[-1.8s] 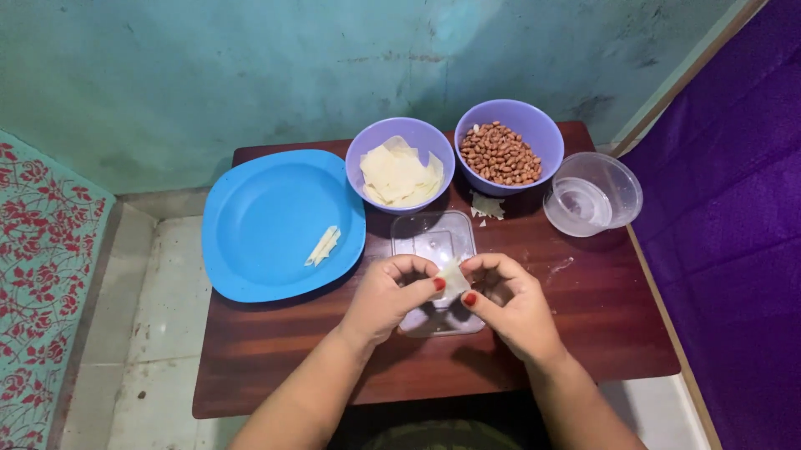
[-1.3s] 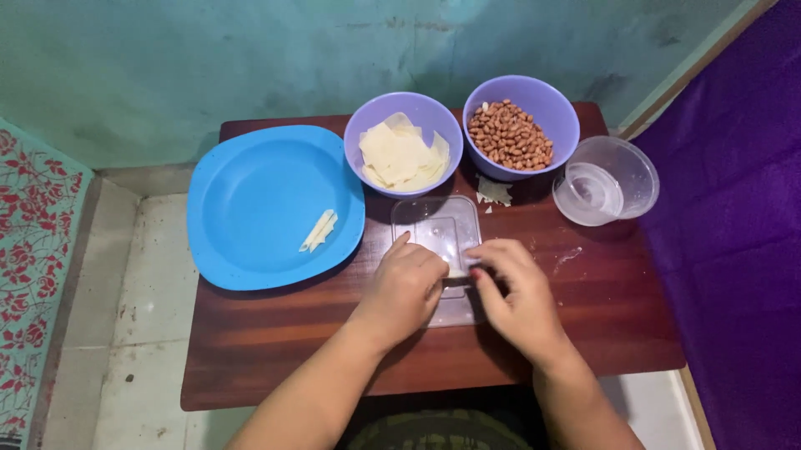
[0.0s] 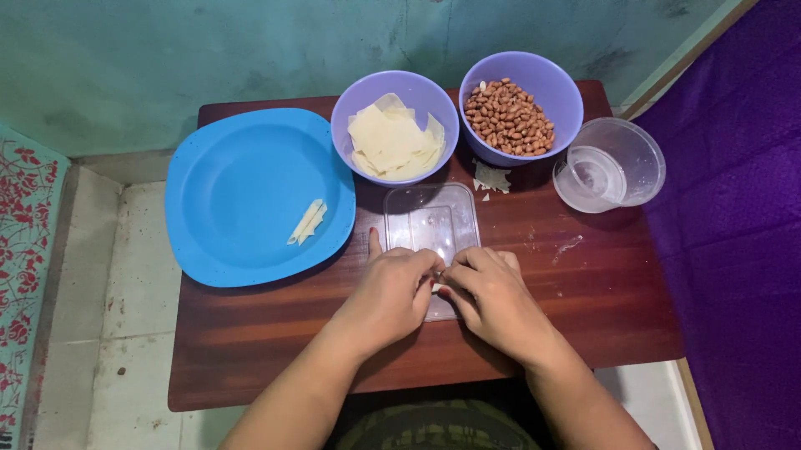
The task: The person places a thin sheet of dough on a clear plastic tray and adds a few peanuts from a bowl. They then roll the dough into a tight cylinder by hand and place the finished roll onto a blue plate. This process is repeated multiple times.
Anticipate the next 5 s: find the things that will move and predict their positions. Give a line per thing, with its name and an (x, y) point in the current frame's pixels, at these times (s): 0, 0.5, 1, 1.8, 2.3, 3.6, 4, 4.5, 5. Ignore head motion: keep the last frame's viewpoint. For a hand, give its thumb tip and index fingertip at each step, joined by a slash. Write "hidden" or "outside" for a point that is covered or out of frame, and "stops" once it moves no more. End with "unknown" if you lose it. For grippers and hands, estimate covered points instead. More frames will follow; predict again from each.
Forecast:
right hand: (443, 289)/(441, 285) (443, 284)/(441, 285) (443, 286)/(443, 280) (443, 280)/(444, 279) (510, 273)/(497, 255) (464, 298)/(450, 269) (470, 295)/(456, 261) (472, 300)/(457, 268) (470, 304)/(471, 290)

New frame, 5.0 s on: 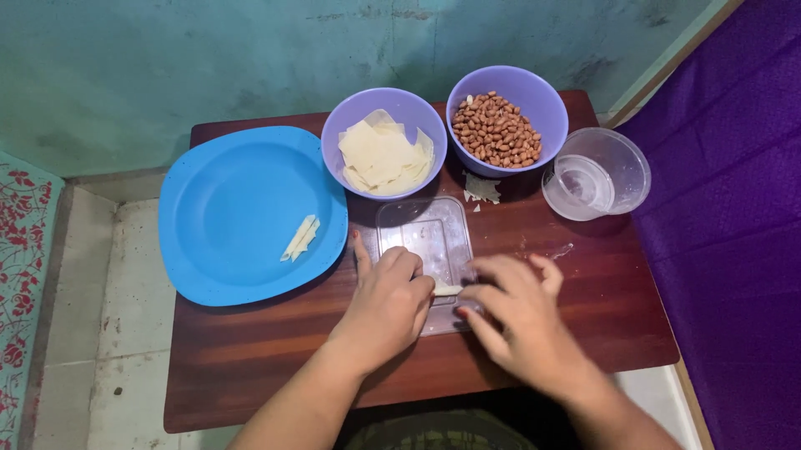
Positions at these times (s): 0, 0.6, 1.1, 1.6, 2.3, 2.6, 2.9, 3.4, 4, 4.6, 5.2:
right hand: (463, 315)/(464, 301) (445, 293)/(443, 290) (442, 289)/(440, 285) (438, 288)/(437, 283) (440, 292)/(438, 287) (442, 291)/(440, 288) (439, 294)/(440, 288) (440, 290)/(442, 287) (441, 291)/(442, 290) (442, 291)/(440, 287) (443, 284)/(441, 281)

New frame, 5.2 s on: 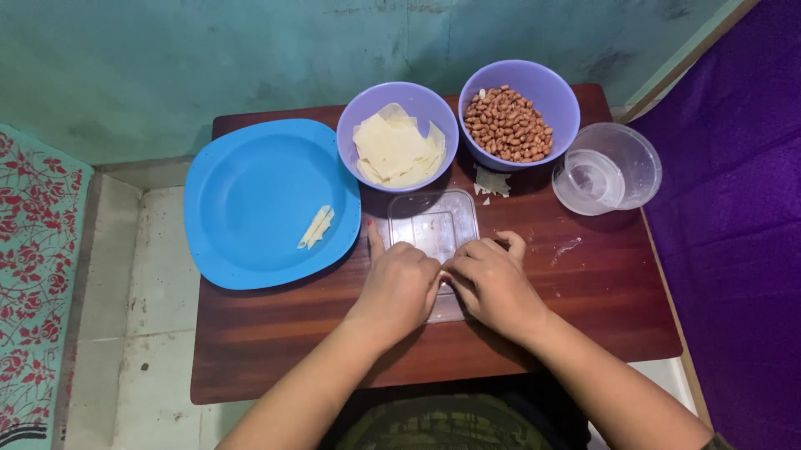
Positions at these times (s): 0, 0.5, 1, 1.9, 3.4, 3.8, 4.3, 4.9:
thin dough wrapper: (442, 273) (442, 268) (439, 267) (440, 256) (440, 260) (441, 289) (447, 310) (443, 309)
left hand: (439, 275)/(434, 272) (440, 276)/(437, 264) (436, 269)/(435, 263) (438, 260)/(434, 257) (434, 261)/(430, 257) (435, 296)/(441, 289) (445, 317)/(450, 308) (435, 321)/(436, 316)
right hand: (450, 274)/(448, 272) (449, 269)/(448, 267) (445, 268)/(447, 264) (442, 260)/(446, 257) (440, 266)/(442, 258) (452, 296)/(443, 274) (457, 322)/(455, 312) (457, 313)/(451, 303)

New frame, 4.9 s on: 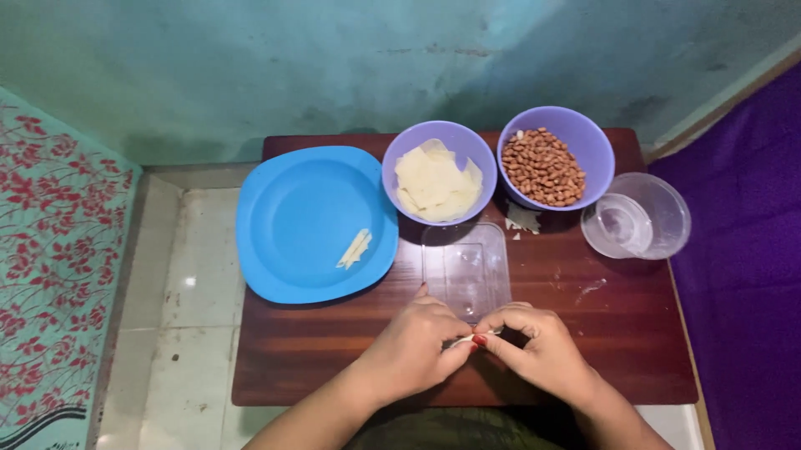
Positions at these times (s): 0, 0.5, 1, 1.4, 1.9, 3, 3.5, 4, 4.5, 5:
thin dough wrapper: (473, 337) (349, 242) (346, 240) (348, 243) (348, 246) hidden hidden (351, 247) stops
thin dough wrapper: hidden hidden hidden hidden hidden hidden hidden (436, 185) (468, 271) (467, 287)
left hand: (466, 349)/(467, 345) (341, 254)/(344, 247) (331, 250)/(333, 246) (335, 250)/(336, 252) (332, 246)/(332, 250) (415, 179)/(418, 164) (412, 163)/(409, 166) (416, 189)/(419, 183) (460, 293)/(466, 287) (453, 302)/(457, 287)
right hand: (486, 342)/(481, 332) (491, 324)/(486, 304) (498, 318)/(495, 301) (498, 317)/(496, 300) (496, 318)/(494, 302) (504, 299)/(503, 292) (506, 296)/(503, 291) (505, 296)/(503, 291) (505, 296)/(501, 290) (505, 299)/(480, 280)

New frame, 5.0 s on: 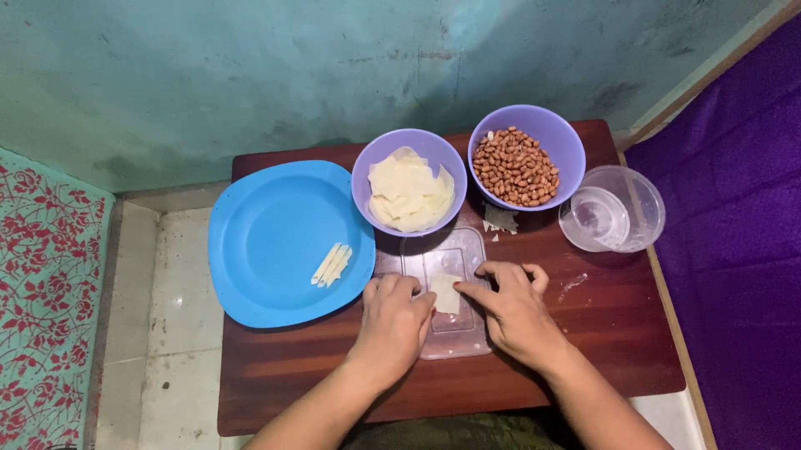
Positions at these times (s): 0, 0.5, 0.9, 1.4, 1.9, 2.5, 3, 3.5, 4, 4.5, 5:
pinch of peanuts: hidden hidden hidden hidden hidden hidden hidden hidden (483, 259) (448, 308) (451, 304)
left hand: (431, 310)/(434, 295) (433, 304)/(433, 288) (447, 314)/(446, 304) (448, 313)/(445, 303) (446, 313)/(440, 309) (447, 313)/(442, 309) (448, 313)/(441, 310) (448, 314)/(444, 306) (450, 326)/(441, 306) (453, 331)/(445, 301) (453, 326)/(444, 311)
right hand: (484, 302)/(457, 286) (482, 305)/(464, 288) (559, 199)/(557, 188) (559, 183)/(546, 172) (544, 163)/(536, 160) (523, 168)/(516, 161) (524, 170)/(518, 158) (511, 160)/(505, 163) (496, 269)/(481, 254) (451, 312)/(451, 307) (463, 307)/(454, 304)

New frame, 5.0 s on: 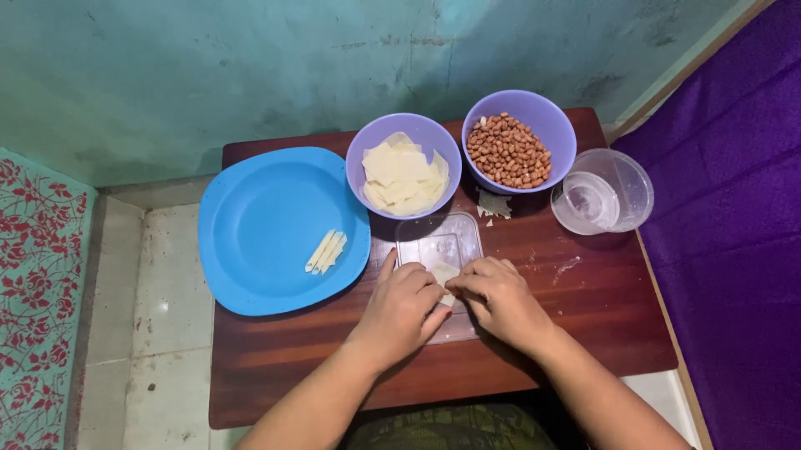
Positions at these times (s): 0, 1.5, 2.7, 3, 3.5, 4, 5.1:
right hand: (461, 291)/(452, 289) (453, 301)/(456, 300) (450, 304)/(456, 306) (451, 304)/(455, 303) (462, 314)/(462, 311) (458, 308)/(458, 308) (456, 305)/(456, 300)

